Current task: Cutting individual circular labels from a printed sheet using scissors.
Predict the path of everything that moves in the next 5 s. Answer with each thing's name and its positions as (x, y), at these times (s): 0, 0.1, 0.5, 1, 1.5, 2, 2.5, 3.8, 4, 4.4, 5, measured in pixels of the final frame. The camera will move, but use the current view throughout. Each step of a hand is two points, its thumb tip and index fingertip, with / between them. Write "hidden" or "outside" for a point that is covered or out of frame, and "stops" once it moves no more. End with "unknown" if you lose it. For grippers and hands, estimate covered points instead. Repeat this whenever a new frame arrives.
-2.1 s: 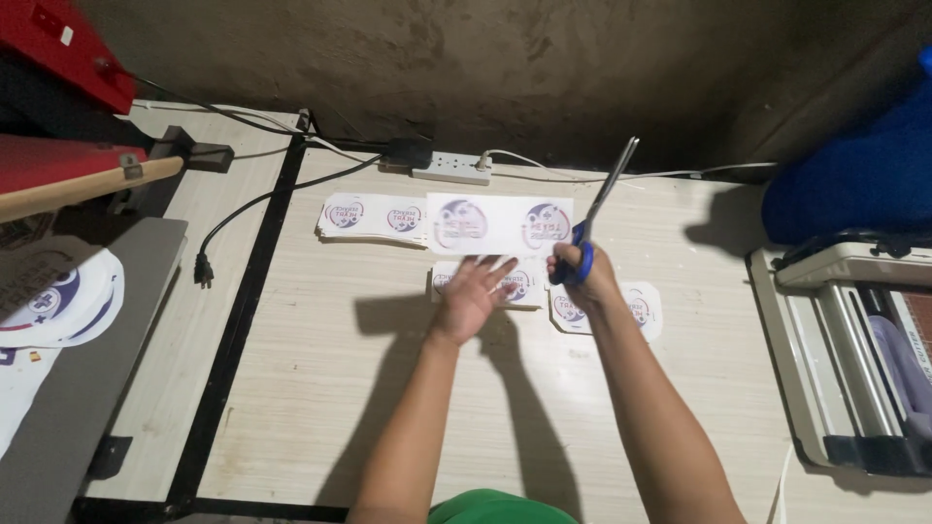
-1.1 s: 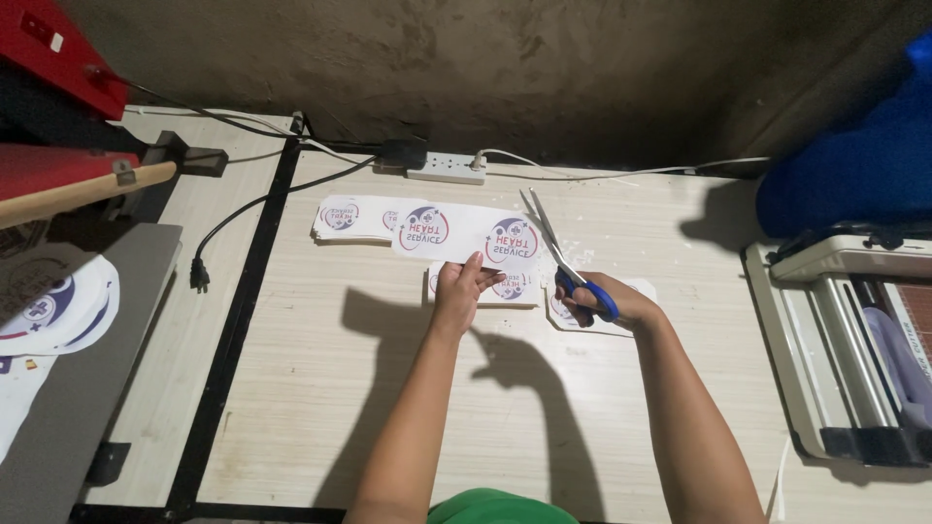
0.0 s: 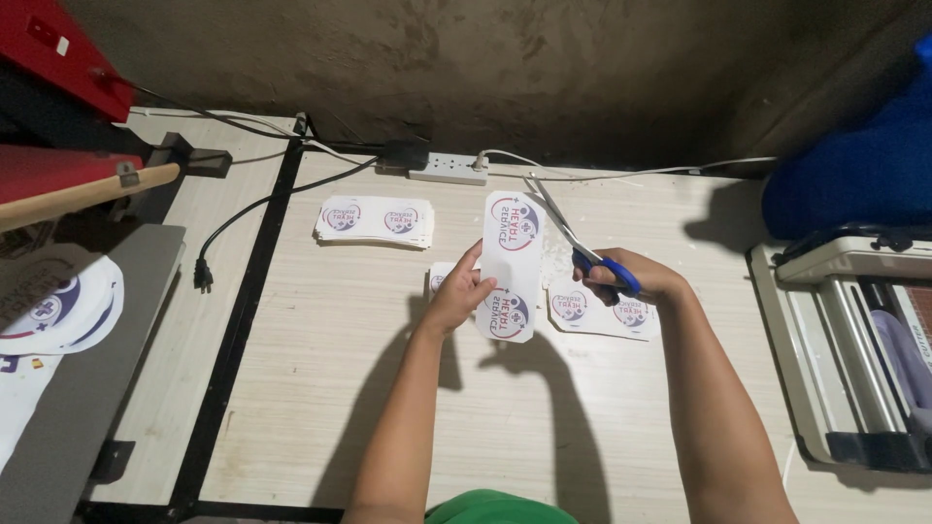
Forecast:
blue-handled scissors: (578, 246) (578, 246) (577, 226) (660, 241) (658, 278) (549, 258) (532, 270) (593, 216) (590, 210) (566, 264) (567, 261)
white sheet with two round logos: (511, 268) (511, 268) (515, 287) (587, 279) (599, 291) (607, 291) stops
white sheet with two round logos: (478, 285) (478, 285) (478, 285) (478, 285) (478, 285) (478, 285) (499, 273) (515, 229) (497, 226) (470, 234) (471, 234)
left hand: (495, 282)/(487, 240) (494, 282)/(486, 239) (501, 292)/(501, 255) (555, 269)/(557, 252) (565, 283)/(573, 277) (472, 265)/(451, 249) (464, 268)/(458, 271) (478, 223)/(476, 224) (492, 229)/(490, 223) (477, 234)/(481, 231) (480, 234)/(484, 232)
right hand: (591, 273)/(580, 278) (589, 274)/(581, 278) (563, 260)/(566, 245) (636, 261)/(643, 259) (655, 297)/(662, 290) (560, 280)/(565, 256) (546, 292)/(549, 280) (564, 232)/(570, 228) (555, 231)/(563, 229) (582, 285)/(552, 289) (588, 285)/(556, 292)

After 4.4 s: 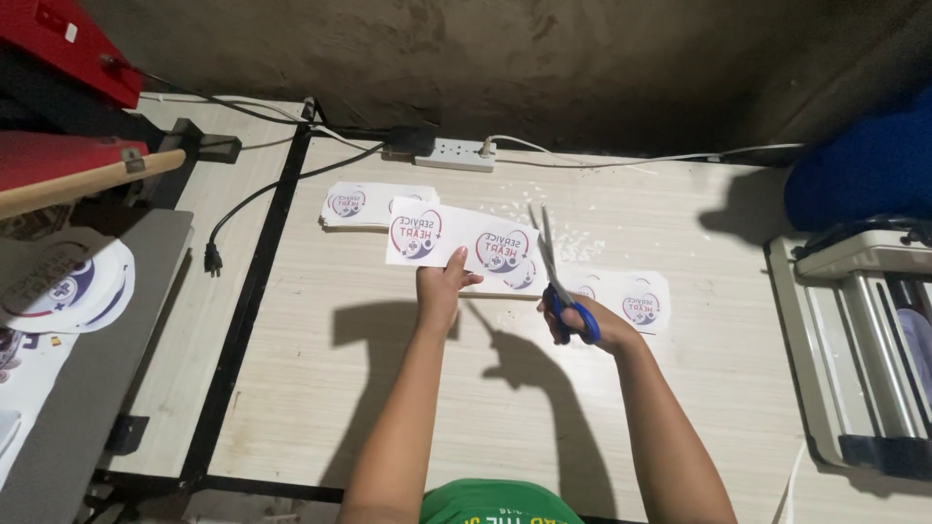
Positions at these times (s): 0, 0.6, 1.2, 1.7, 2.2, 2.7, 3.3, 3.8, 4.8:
blue-handled scissors: (555, 284) (554, 282) (551, 279) (559, 262) (560, 255) (566, 212) (564, 210) (561, 255) (577, 237)
white sheet with two round logos: (462, 243) (463, 243) (460, 242) (492, 270) (494, 273) (508, 281) (480, 226) (467, 219) (511, 250)
left hand: (462, 249)/(467, 246) (464, 250)/(470, 247) (461, 249)/(467, 246) (479, 268)/(475, 252) (482, 270)/(479, 254) (501, 268)/(499, 253) (489, 240)/(495, 232) (469, 238)/(479, 238) (494, 261)/(494, 243)
right hand: (569, 310)/(542, 309) (573, 313)/(545, 313) (572, 311)/(546, 311) (565, 295)/(553, 293) (570, 294)/(565, 289) (547, 246)/(554, 240) (537, 232)/(546, 231) (583, 283)/(555, 286) (588, 263)/(574, 267)

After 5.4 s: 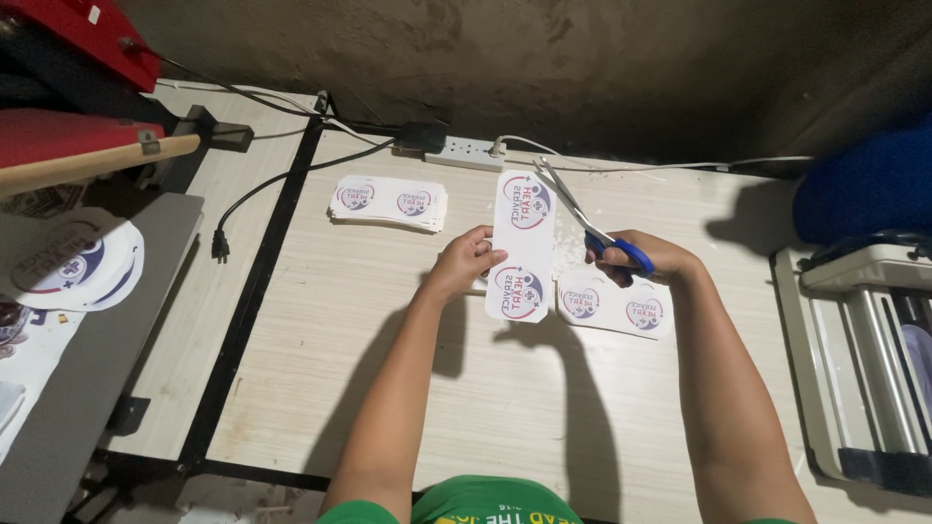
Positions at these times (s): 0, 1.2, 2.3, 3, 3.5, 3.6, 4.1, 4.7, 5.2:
blue-handled scissors: (587, 226) (613, 209) (648, 256) (504, 260) (507, 258) (508, 259) (511, 260) (517, 259) (535, 254)
white sheet with two round logos: (521, 247) (554, 285) (615, 284) stops
white sheet with two round logos: (491, 272) (491, 272) (491, 272) (491, 272) (491, 272) (491, 272) (498, 262) (504, 254) (506, 260)
left hand: (506, 254)/(508, 238) (537, 276)/(539, 261) (492, 253)/(477, 237) (453, 266)/(436, 252) (441, 268)/(438, 265) (445, 267)/(440, 265) (461, 256)/(448, 252) (482, 266)/(461, 248) (480, 261)/(484, 270)
right hand: (607, 254)/(590, 260) (592, 243)/(599, 234) (627, 270)/(635, 264) (521, 289)/(523, 273) (525, 288)/(524, 272) (524, 289)/(525, 271) (525, 287)/(528, 274) (529, 285)/(531, 272) (535, 282)/(537, 266)

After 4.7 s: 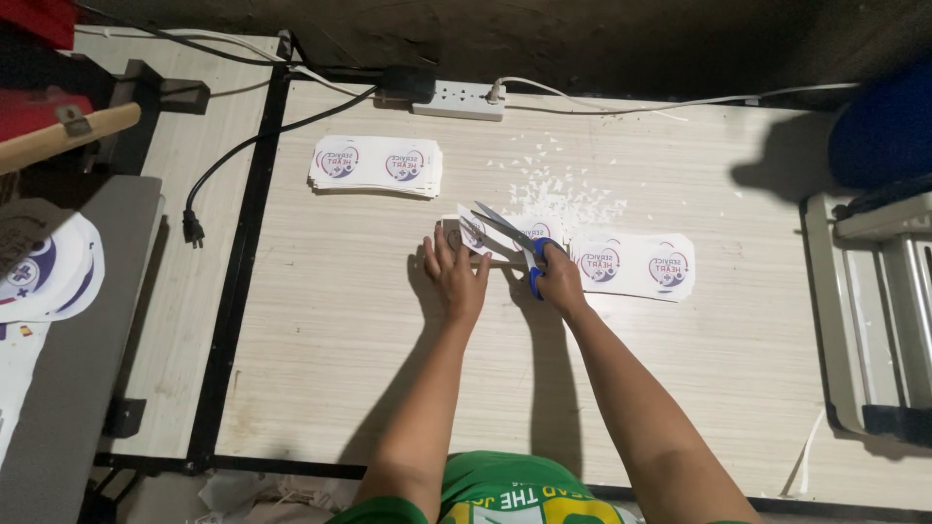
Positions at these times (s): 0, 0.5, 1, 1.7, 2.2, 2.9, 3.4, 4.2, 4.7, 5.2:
blue-handled scissors: (526, 243) (544, 236) (541, 276) (595, 228) (559, 266) (581, 267) (590, 268) (600, 245) (640, 204) (600, 256)
white sheet with two round logos: (510, 234) (511, 234) (499, 216) (517, 227) (474, 205) (488, 214) (506, 225) (525, 251) (525, 225) (482, 223)
left hand: (488, 256)/(464, 237) (484, 244)/(489, 251) (481, 234)/(489, 235) (504, 244)/(509, 247) (471, 224)/(479, 227) (485, 231)/(490, 229) (492, 239)/(489, 231) (506, 252)/(510, 242) (498, 248)/(521, 242) (496, 237)/(497, 223)
right hand: (539, 271)/(541, 257) (545, 268)/(547, 249) (526, 291)/(529, 297) (559, 252)/(565, 246) (540, 287)/(544, 288) (591, 299)/(573, 298) (594, 302)/(583, 298) (602, 282)/(603, 279) (594, 227)/(601, 224) (614, 290)/(590, 281)

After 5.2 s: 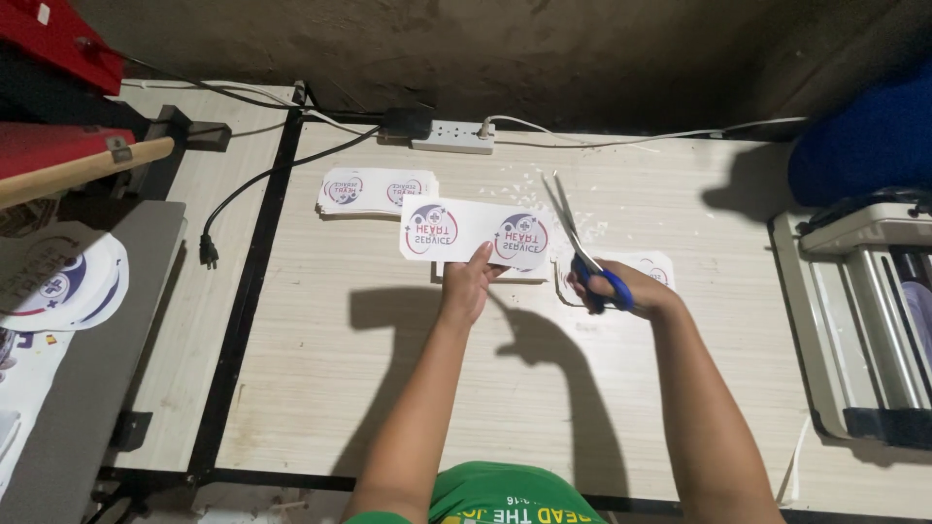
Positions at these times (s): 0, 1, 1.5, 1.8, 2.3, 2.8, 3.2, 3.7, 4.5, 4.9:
blue-handled scissors: (581, 253) (581, 254) (585, 242) (587, 241) (589, 231) (645, 200) (696, 241) (670, 251) (518, 247) (519, 250)
white sheet with two round logos: (475, 236) (498, 239) (516, 252) (517, 253) (518, 262) (559, 249) (614, 262) (606, 266) (612, 275) (612, 275)
white sheet with two round logos: (492, 271) (492, 271) (492, 271) (492, 271) (492, 271) (492, 271) (492, 271) (492, 271) (492, 271) (498, 249)
left hand: (488, 244)/(488, 233) (495, 253)/(492, 240) (504, 260)/(501, 240) (504, 261)/(503, 241) (504, 265)/(498, 246) (509, 271)/(512, 242) (575, 291)/(580, 274) (580, 310)/(584, 280) (466, 265)/(445, 251) (456, 261)/(445, 251)
right hand: (594, 279)/(574, 280) (586, 287)/(584, 288) (597, 272)/(586, 276) (599, 269)/(589, 274) (577, 254)/(587, 266) (619, 224)/(623, 219) (669, 256)/(676, 257) (661, 271)/(671, 267) (530, 274)/(535, 260) (532, 273)/(535, 253)

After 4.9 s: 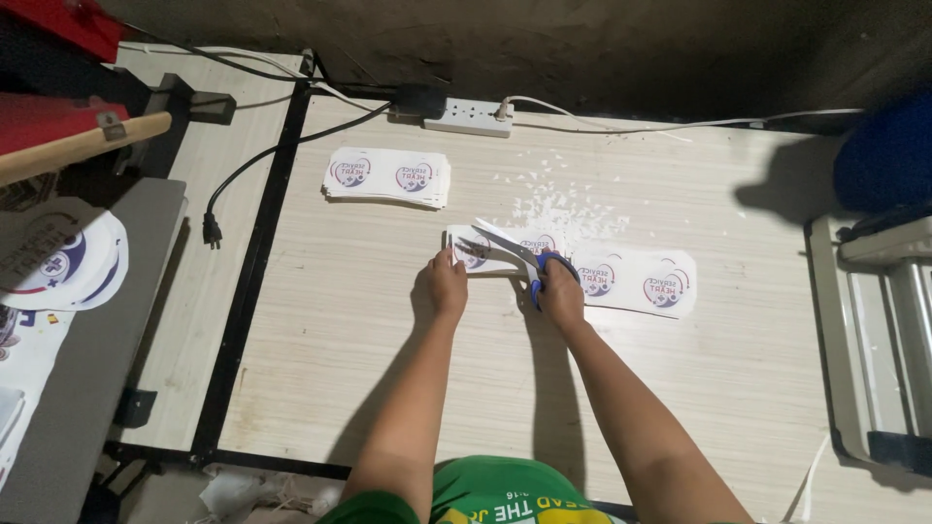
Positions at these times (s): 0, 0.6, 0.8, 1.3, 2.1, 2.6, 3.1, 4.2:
blue-handled scissors: (527, 256) (525, 257) (555, 247) (582, 241) (563, 280) (567, 282) (570, 280) (564, 273)
white sheet with two round logos: (505, 250) (509, 249) (504, 238) (500, 222) (472, 232) (471, 230) (492, 257) (497, 263)
left hand: (460, 262)/(449, 250) (462, 261)/(453, 259) (455, 253)/(453, 248) (464, 253)/(470, 247) (468, 257)/(477, 257) (467, 255)/(477, 254) (475, 274)/(465, 254) (473, 265)/(471, 249)
right hand: (540, 281)/(544, 260) (541, 285)/(544, 266) (542, 270)/(549, 257) (545, 253)/(550, 250) (572, 318)/(553, 308) (570, 319)/(559, 310) (563, 308)/(563, 307) (557, 298)/(564, 304)

